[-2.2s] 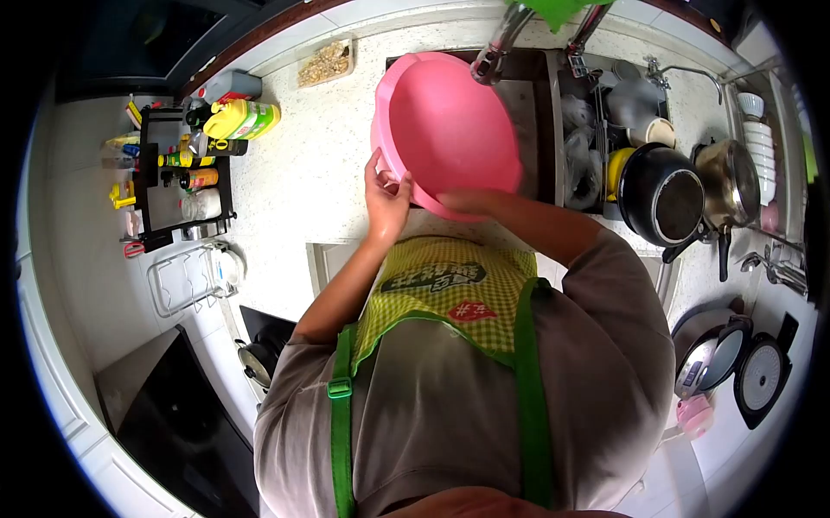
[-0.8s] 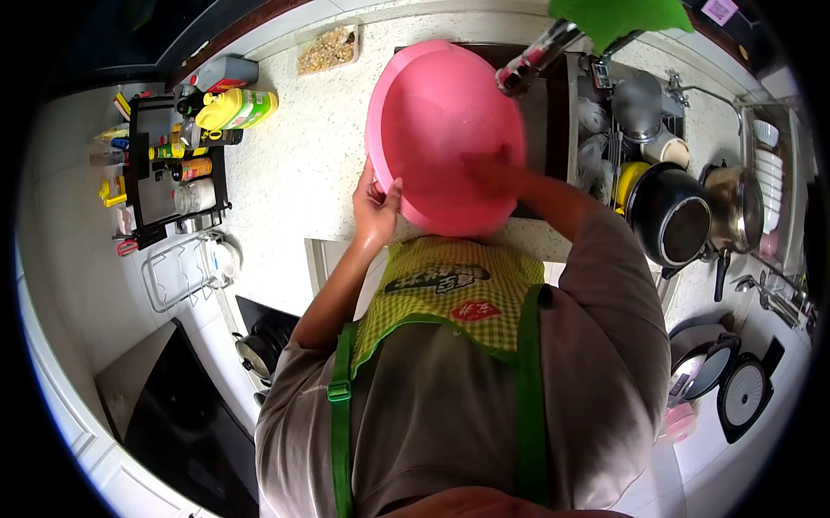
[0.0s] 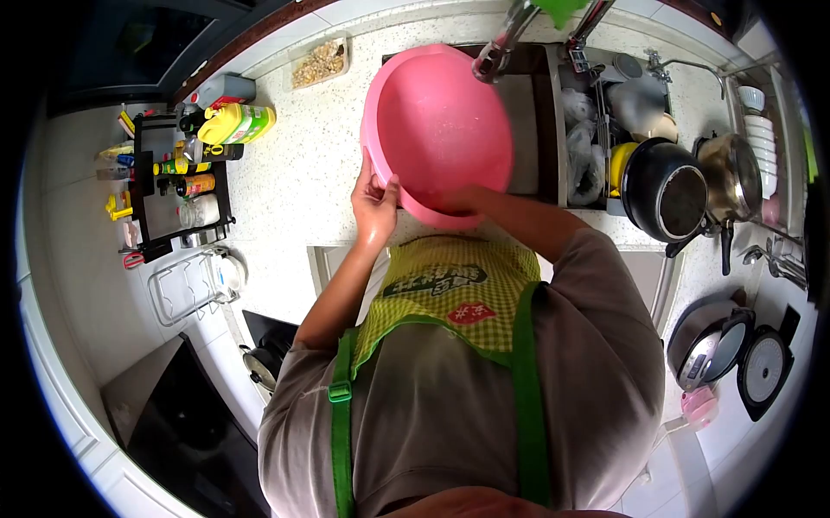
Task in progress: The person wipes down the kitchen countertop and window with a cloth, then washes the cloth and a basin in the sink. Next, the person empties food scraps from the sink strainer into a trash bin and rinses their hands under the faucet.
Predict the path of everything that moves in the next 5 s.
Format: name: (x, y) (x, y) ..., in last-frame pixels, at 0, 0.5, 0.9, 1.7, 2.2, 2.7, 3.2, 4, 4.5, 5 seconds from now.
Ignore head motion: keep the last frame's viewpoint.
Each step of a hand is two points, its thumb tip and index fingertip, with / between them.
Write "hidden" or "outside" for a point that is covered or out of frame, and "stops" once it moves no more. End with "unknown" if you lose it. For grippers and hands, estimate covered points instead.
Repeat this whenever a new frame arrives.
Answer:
magenta cleaning cloth: hidden (439, 97) hidden hidden hidden (440, 126) (440, 151) (438, 196) (426, 93) (427, 194)
right hand: (422, 191)/(419, 201) (447, 104)/(440, 90) (469, 176)/(457, 167) (450, 147)/(448, 132) (380, 176)/(368, 155) (438, 144)/(442, 121) (407, 194)/(398, 191) (446, 207)/(434, 200) (435, 83)/(433, 82) (417, 191)/(411, 198)

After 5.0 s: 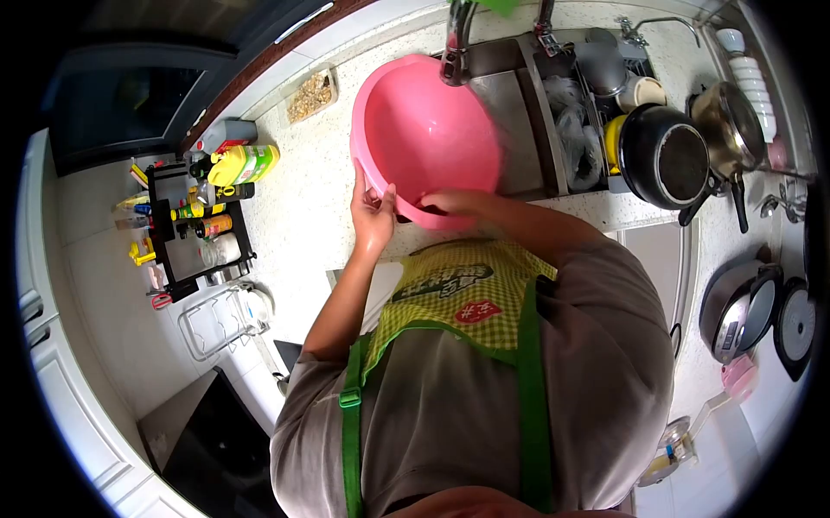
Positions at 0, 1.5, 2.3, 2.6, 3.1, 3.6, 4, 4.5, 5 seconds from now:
pink plastic basin: (425, 141) (468, 146) (451, 133) (468, 133) (436, 133) (441, 137) (431, 131) (443, 131) (447, 129)
magenta cleaning cloth: (427, 203) (559, 96) (564, 64) (469, 99) (454, 107) (445, 115) (438, 121) (449, 98) (456, 106)
left hand: (392, 187)/(354, 161) (450, 114)/(438, 133) (416, 80)/(427, 96) (438, 81)/(445, 97) (419, 123)/(418, 122) (417, 137)/(417, 137) (405, 114)/(414, 119) (424, 120)/(425, 125) (416, 105)/(426, 118)
right hand: (416, 202)/(413, 210) (547, 91)/(559, 88) (556, 66)/(567, 58) (475, 122)/(472, 99) (454, 127)/(450, 104) (454, 76)/(447, 76) (446, 158)/(435, 132) (443, 112)/(443, 84) (436, 91)/(438, 81)

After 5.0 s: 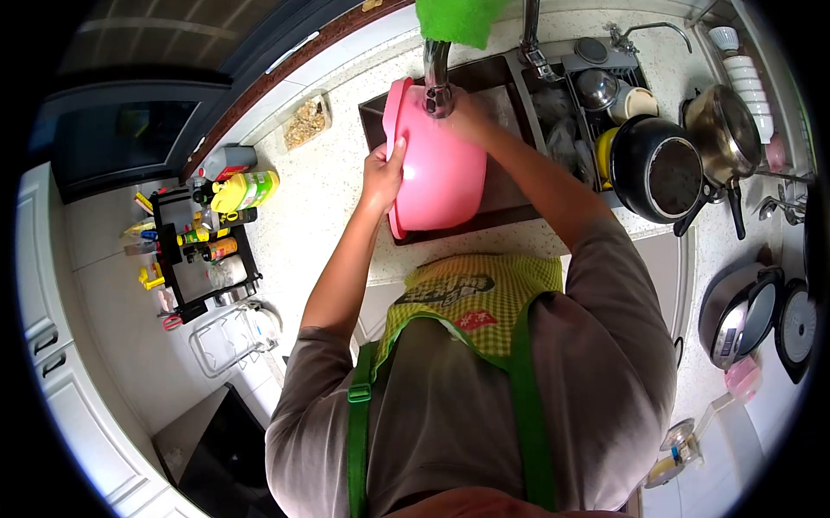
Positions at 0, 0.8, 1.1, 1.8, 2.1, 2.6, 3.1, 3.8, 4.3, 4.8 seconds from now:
pink plastic basin: (434, 159) (426, 148) (436, 163) (405, 161) (421, 153) (426, 152) (432, 164) (416, 159) (435, 173) (439, 163)
magenta cleaning cloth: (442, 137) (453, 151) (465, 159) (484, 173) (482, 167) (448, 151) (442, 132) (443, 137) (436, 140) (428, 142)
left hand: (402, 139)/(414, 149) (420, 134)/(412, 128) (410, 153)/(412, 150) (345, 158)/(359, 151) (401, 153)/(394, 143) (411, 139)/(411, 131) (395, 139)/(403, 136) (388, 138)/(392, 136) (417, 149)/(420, 145) (413, 147)/(420, 151)
right hand: (425, 118)/(426, 106) (448, 161)/(453, 123) (430, 97)/(430, 100) (481, 153)/(461, 152) (480, 164)/(482, 164) (436, 168)/(440, 133) (438, 132)/(430, 119) (432, 155)/(430, 129) (426, 113)/(426, 100) (421, 159)/(414, 129)

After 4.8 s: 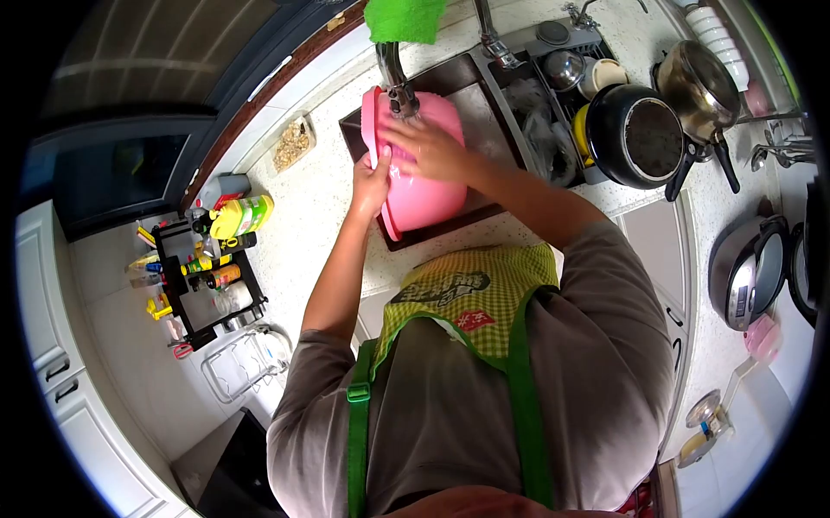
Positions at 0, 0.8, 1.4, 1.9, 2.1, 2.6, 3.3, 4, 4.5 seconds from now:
pink plastic basin: (415, 162) (380, 157) (406, 143) (431, 162) (413, 162) (382, 158) (384, 168) (399, 164) (423, 162)
magenta cleaning cloth: (401, 142) (427, 157) (445, 167) (427, 94) (400, 143) (433, 124) (427, 113) (413, 146) (406, 136)
left hand: (388, 150)/(396, 153) (318, 169)/(334, 161) (401, 147)/(401, 142) (412, 141)/(417, 152) (376, 149)/(387, 156) (321, 166)/(337, 158) (324, 172)/(332, 163) (374, 154)/(376, 147) (396, 146)/(402, 143)
right hand: (396, 159)/(385, 132) (458, 145)/(437, 142) (422, 176)/(454, 145) (420, 109)/(419, 92) (397, 152)/(389, 137) (426, 119)/(426, 117) (420, 112)/(416, 116) (408, 175)/(401, 142) (403, 144)/(392, 124)

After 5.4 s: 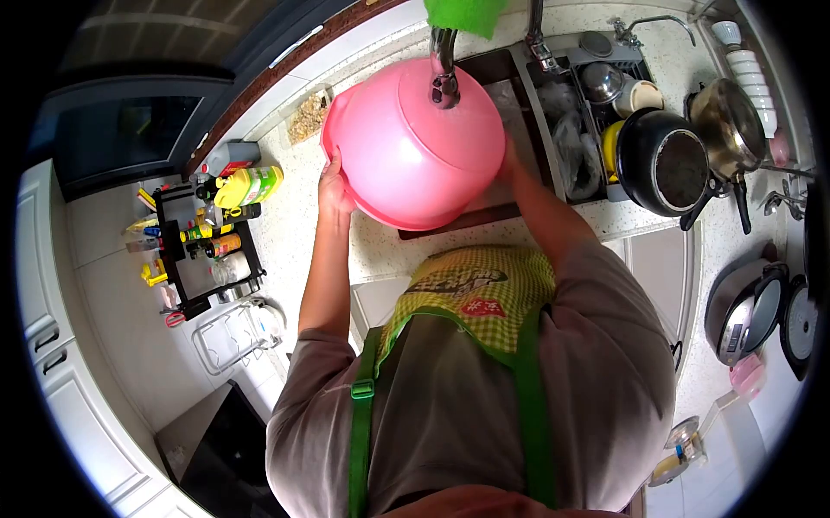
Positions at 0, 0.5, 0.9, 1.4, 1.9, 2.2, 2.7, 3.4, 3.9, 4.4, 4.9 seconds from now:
pink plastic basin: (414, 144) (434, 136) (441, 143) (425, 157) (400, 151) (420, 156) (410, 153) (413, 162) (409, 154) (434, 136) (447, 161)
magenta cleaning cloth: (478, 154) (494, 166) (453, 139) (432, 136) (469, 146) (462, 141) (447, 131) (473, 147) (486, 155) (474, 160) (423, 112)
left hand: (337, 148)/(352, 142) (396, 136)/(395, 129) (429, 125)/(424, 120) (390, 144)/(398, 141) (347, 150)/(360, 142) (378, 158)/(386, 148) (385, 148)/(389, 138) (360, 154)/(368, 149) (351, 140)/(368, 132) (410, 118)/(417, 113) (429, 136)/(434, 137)
right hand: (495, 125)/(473, 126) (487, 159)/(492, 155) (441, 174)/(432, 139) (429, 143)/(423, 118) (461, 148)/(456, 135) (467, 110)/(455, 116) (436, 147)/(455, 114) (447, 73)/(433, 84) (488, 142)/(471, 147) (468, 178)/(481, 149) (423, 122)/(416, 99)

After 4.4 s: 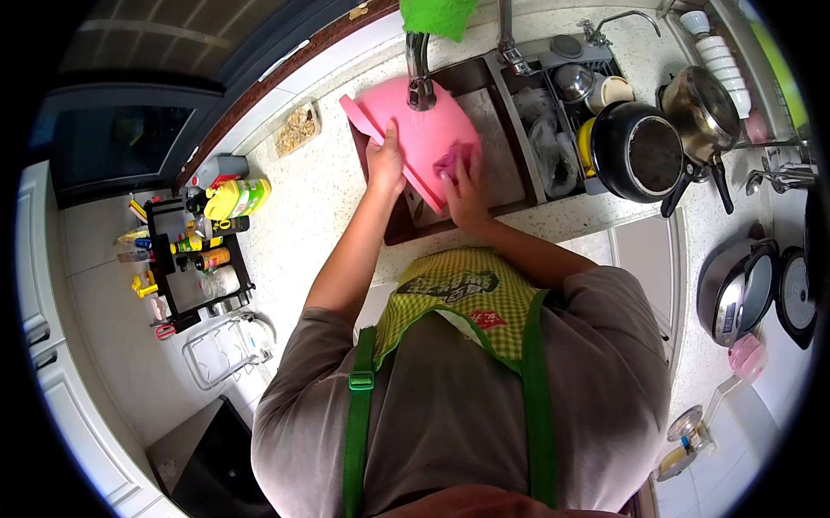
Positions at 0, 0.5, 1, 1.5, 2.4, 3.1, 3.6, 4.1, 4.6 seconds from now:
pink plastic basin: (414, 139) (427, 163) (384, 169) (364, 158) (419, 173) (424, 175) (372, 176) (382, 169) (360, 182)
magenta cleaning cloth: (453, 161) (403, 117) (422, 135) (439, 151) (510, 161) (509, 114) (507, 90) (508, 94) (483, 132)
left hand: (391, 122)/(397, 118) (409, 140)/(414, 141) (346, 161)/(353, 155) (331, 164)/(333, 152) (447, 203)/(436, 180) (413, 198)/(411, 195) (319, 205)/(333, 196) (321, 210)/(340, 193) (314, 238)/(330, 220)
right hand: (447, 177)/(459, 150) (403, 127)/(396, 105) (428, 99)/(419, 108) (438, 146)/(433, 149) (507, 143)/(500, 134) (510, 98)/(532, 85) (504, 76)/(538, 71) (506, 80)/(523, 63) (483, 112)/(479, 109)

